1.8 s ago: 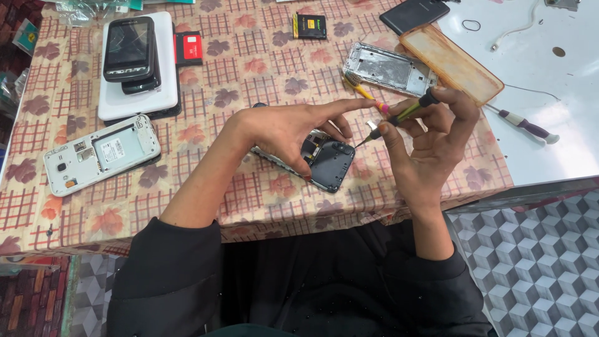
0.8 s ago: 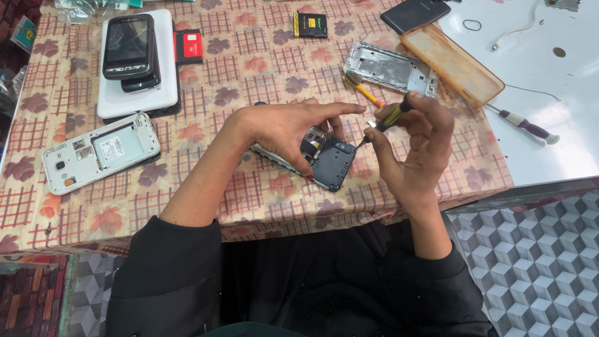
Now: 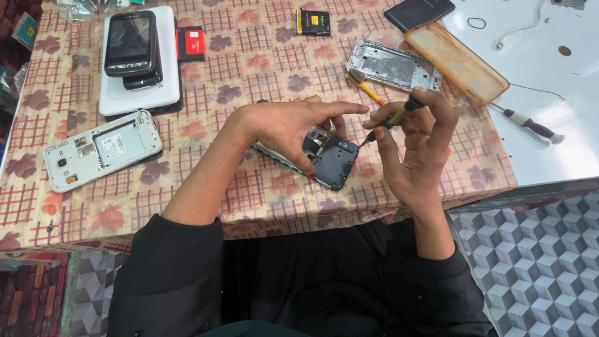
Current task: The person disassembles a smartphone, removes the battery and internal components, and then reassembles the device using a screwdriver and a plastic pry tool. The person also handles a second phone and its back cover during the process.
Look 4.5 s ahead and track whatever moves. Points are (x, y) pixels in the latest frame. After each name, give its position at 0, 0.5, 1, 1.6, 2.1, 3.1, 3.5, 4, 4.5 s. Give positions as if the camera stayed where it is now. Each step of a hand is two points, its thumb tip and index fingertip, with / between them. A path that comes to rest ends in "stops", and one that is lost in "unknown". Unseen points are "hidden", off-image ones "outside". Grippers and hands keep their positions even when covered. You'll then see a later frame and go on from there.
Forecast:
black and green screwdriver: (392, 119) (395, 117) (398, 124) (404, 118) (403, 121) (411, 110) (408, 111) (411, 109) (392, 125)
left hand: (306, 180)/(366, 105) (308, 181)/(369, 109) (310, 185)/(329, 123) (305, 184)/(337, 133) (307, 184)/(335, 136) (307, 181)/(340, 135) (308, 181)/(338, 135) (307, 180)/(335, 137) (306, 181)/(343, 133)
right hand: (375, 130)/(413, 101) (382, 126)/(428, 97) (395, 127)/(428, 107) (393, 119)/(438, 100) (391, 124)/(436, 105) (403, 115)/(445, 95) (403, 113)/(441, 99) (407, 112)/(447, 98) (378, 130)/(431, 114)

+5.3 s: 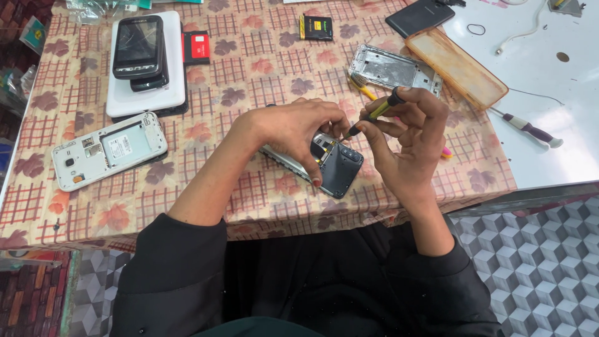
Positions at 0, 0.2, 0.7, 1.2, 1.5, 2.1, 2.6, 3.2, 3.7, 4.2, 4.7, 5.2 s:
black and green screwdriver: (373, 114) (368, 113) (361, 109) (364, 107) (366, 106) (367, 108) (371, 107) (378, 100) (377, 103) (367, 108) stops
left hand: (312, 185)/(342, 135) (315, 180)/(339, 134) (331, 154)/(334, 139) (334, 143)/(336, 138) (329, 163)/(336, 141) (330, 160)/(337, 142) (337, 147)/(336, 141) (338, 145)/(332, 138) (335, 153)/(339, 139) stops
right hand: (362, 124)/(403, 98) (358, 119)/(395, 85) (350, 116)/(381, 77) (361, 121)/(388, 81) (364, 118)/(391, 81) (365, 117)/(393, 82) (371, 117)/(402, 81) (376, 108)/(413, 77) (372, 116)/(406, 83) (365, 121)/(393, 87) (364, 120)/(394, 85) (357, 117)/(389, 84)

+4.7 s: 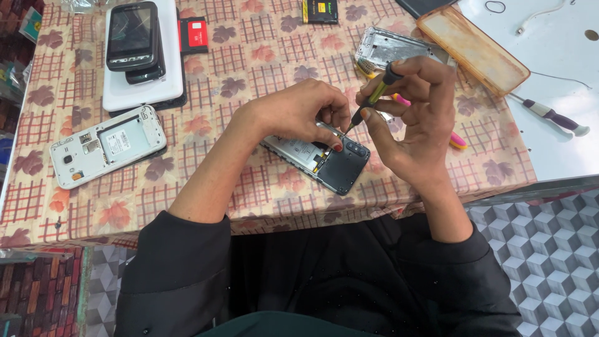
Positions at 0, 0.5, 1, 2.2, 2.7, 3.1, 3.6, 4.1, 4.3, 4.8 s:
black and green screwdriver: (372, 98) (369, 97) (372, 97) (368, 99) (375, 91) (378, 92) (384, 90) (378, 146) stops
left hand: (335, 152)/(338, 132) (337, 151)/(342, 128) (336, 153)/(342, 130) (337, 152)/(339, 130) (338, 151)/(339, 134) (338, 137)/(334, 131) (336, 140)/(334, 133) (327, 112)/(324, 104) (323, 106)/(321, 99) (325, 105)/(322, 99)
right hand: (368, 111)/(401, 72) (361, 108)/(395, 72) (362, 106)/(400, 72) (363, 110)/(396, 77) (371, 105)/(406, 66) (372, 104)/(414, 64) (376, 101)/(424, 68) (331, 199)/(357, 140) (333, 198)/(361, 144) (336, 198)/(360, 148)

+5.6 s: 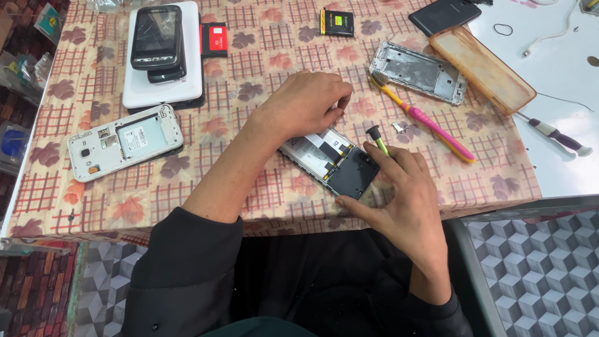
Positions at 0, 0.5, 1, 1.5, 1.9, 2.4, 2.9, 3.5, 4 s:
black and green screwdriver: (386, 153) (388, 161) (442, 140) (442, 127) (426, 135) stops
black motherboard cover plate: (354, 174) (355, 170) (405, 151) (413, 137) (419, 126) (420, 125) (411, 131) stops
left hand: (337, 110)/(336, 105) (337, 111)/(336, 105) (336, 110)/(334, 105) (339, 112)/(334, 105) (336, 104)/(325, 95) (334, 102)/(327, 97) (384, 126)/(385, 119) stops
right hand: (343, 202)/(368, 146) (343, 197)/(370, 138) (408, 151)/(427, 112) (430, 129)/(423, 113) (415, 139)/(406, 131) stops

